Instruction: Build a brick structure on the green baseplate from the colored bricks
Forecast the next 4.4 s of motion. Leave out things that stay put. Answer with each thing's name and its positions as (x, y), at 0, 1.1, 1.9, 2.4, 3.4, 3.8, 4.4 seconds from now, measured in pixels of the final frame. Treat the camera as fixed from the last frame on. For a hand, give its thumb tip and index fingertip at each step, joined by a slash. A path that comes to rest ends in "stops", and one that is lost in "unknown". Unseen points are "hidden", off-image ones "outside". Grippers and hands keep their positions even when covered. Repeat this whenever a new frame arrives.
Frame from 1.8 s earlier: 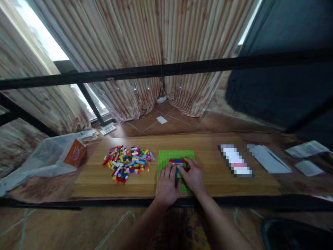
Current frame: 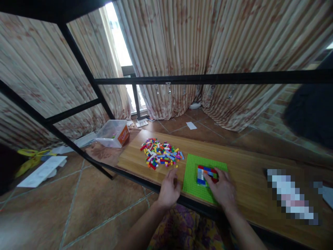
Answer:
small dark green brick: hidden hidden hidden hidden hidden (191, 190) (194, 196)
left hand: (177, 183)/(179, 169) (150, 167)/(150, 163) (159, 151)/(157, 147) (160, 152)/(160, 146) (188, 188)/(190, 187) (190, 191)/(190, 195) (194, 194)/(193, 202)
right hand: (206, 174)/(214, 168) (208, 176)/(216, 171) (209, 175)/(216, 171) (208, 175)/(215, 170) (191, 190)/(189, 192) (190, 194)/(188, 199) (198, 192)/(194, 196)

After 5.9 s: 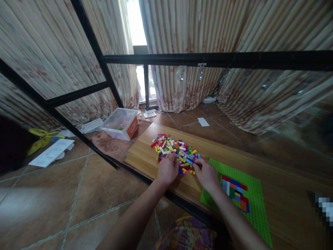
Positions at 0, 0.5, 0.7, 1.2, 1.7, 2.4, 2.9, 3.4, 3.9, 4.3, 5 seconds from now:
yellow brick piece: hidden hidden hidden hidden hidden hidden (186, 166) (196, 181) (199, 188) (201, 196) hidden
left hand: (178, 161)/(179, 159) (165, 153)/(166, 153) (168, 156)/(169, 159) (177, 161)/(179, 160) (170, 150)/(171, 147) (173, 151)/(173, 148) (183, 169)/(187, 160) (199, 185)/(196, 179) (204, 192)/(202, 195) (206, 199)/(202, 196) (174, 169)/(175, 169)
right hand: (195, 164)/(193, 163) (199, 171)/(197, 171) (200, 175)/(197, 174) (198, 180)/(194, 179) (198, 183)/(194, 183) (198, 183)/(195, 182) (197, 176)/(193, 173) (203, 186)/(199, 184) (207, 193)/(202, 195) (208, 194)/(202, 197) (196, 175)/(195, 177)

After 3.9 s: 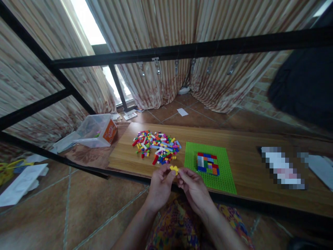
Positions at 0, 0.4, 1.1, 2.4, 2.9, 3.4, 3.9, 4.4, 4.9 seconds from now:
small orange brick: hidden hidden hidden hidden hidden (181, 155) (203, 170) (209, 196) (222, 224)
left hand: (179, 171)/(178, 174) (181, 176)/(179, 175) (155, 161)/(157, 161) (145, 134)/(148, 133) (145, 134)/(147, 131) unknown
right hand: (180, 171)/(178, 174) (182, 171)/(179, 176) (173, 160)/(174, 162) (169, 146)/(166, 147) (155, 138)/(155, 138) (181, 157)/(178, 154) (203, 174)/(200, 166) (212, 203)/(205, 188) (223, 232)/(215, 219)

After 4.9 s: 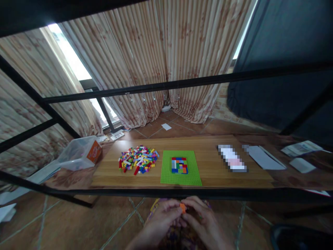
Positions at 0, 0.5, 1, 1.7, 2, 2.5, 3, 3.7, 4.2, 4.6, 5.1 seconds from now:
green baseplate with brick structure: (180, 167) (180, 167) (180, 167) (179, 165) (182, 160) (184, 158) (186, 161) (194, 170) (194, 169) (189, 169) (189, 169)
small orange brick: (183, 208) (190, 205) (198, 185) (198, 177) (204, 177) (197, 175) (181, 184) (208, 170) (201, 155) (185, 151) (193, 154)
left hand: (185, 208)/(187, 214) (189, 207)/(192, 215) (174, 176)/(174, 169) (182, 173)/(179, 155) (189, 166)/(177, 152) (168, 167)/(169, 163) (158, 166)/(161, 164) (181, 173)/(182, 166) (189, 194)/(186, 180) (192, 200)/(191, 188) (190, 193)/(188, 180)
right hand: (184, 214)/(179, 206) (191, 210)/(188, 205) (199, 188)/(198, 184) (198, 178)/(198, 176) (203, 178)/(204, 175) (196, 175)/(196, 173) (181, 187)/(179, 184) (209, 169)/(209, 170) (201, 155)/(200, 156) (186, 152)/(185, 152) (192, 155)/(191, 154)

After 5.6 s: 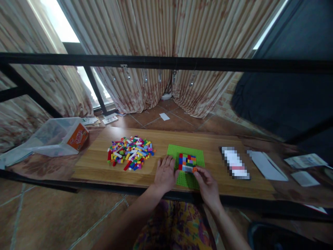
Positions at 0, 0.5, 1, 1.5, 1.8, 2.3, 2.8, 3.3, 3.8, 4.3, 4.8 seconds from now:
small orange brick: (195, 169) (185, 154) (184, 155) stops
right hand: (197, 171)/(196, 168) (185, 156)/(185, 153) (184, 156)/(185, 153) (183, 155)/(182, 155) (183, 155)/(182, 157) (183, 157)/(184, 160) (184, 145)/(182, 150) (178, 144)/(181, 149) unknown

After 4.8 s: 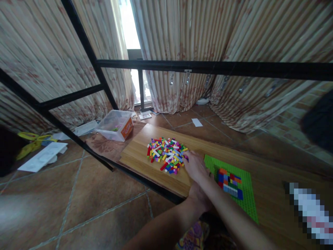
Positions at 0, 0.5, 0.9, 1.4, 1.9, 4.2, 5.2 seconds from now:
right hand: (183, 159)/(182, 157) (186, 156)/(184, 154) (184, 153)/(181, 152) (184, 154)/(182, 153) (192, 170)/(191, 164) (165, 152)/(164, 151) (207, 172)/(205, 169)

